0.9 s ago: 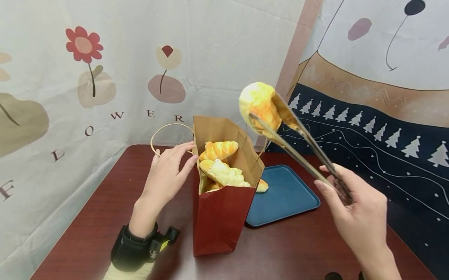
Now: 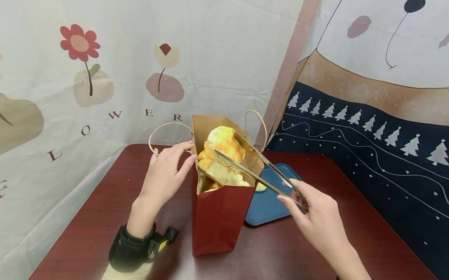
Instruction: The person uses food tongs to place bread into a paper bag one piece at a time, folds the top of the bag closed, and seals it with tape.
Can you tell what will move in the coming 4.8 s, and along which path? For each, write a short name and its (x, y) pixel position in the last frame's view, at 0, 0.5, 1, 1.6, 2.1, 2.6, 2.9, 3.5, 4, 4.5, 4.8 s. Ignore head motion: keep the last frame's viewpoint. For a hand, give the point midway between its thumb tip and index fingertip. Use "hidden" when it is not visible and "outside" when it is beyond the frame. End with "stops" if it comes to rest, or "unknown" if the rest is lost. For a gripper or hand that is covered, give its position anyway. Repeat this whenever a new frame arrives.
metal food tongs: (261, 171) (279, 166) (311, 164) (284, 201) (286, 204) (281, 199) (278, 198) stops
round yellow bun: (224, 145) (233, 153) stops
right hand: (283, 195) (295, 190) (319, 189) (303, 215) (304, 218) (298, 213) (294, 210) stops

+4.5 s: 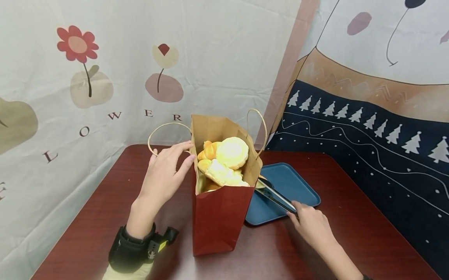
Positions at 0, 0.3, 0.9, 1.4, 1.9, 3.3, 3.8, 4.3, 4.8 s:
metal food tongs: (276, 197) (276, 195) (275, 194) (273, 195) (275, 193) (291, 175) (302, 163) (311, 155) (272, 175)
oblong bread roll: (259, 184) (259, 184) (259, 184) (259, 184) (260, 182) (265, 146) (282, 125) (303, 101) (239, 127)
right hand: (292, 210) (293, 209) (291, 208) (290, 212) (295, 213) (307, 201) (313, 197) (313, 189) (287, 204)

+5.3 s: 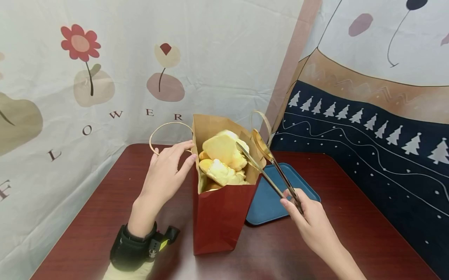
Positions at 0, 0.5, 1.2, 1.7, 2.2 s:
metal food tongs: (271, 173) (282, 171) (287, 185) (276, 202) (275, 205)
oblong bread roll: (221, 146) (207, 144) stops
right hand: (284, 201) (290, 199) (297, 208) (289, 221) (289, 227)

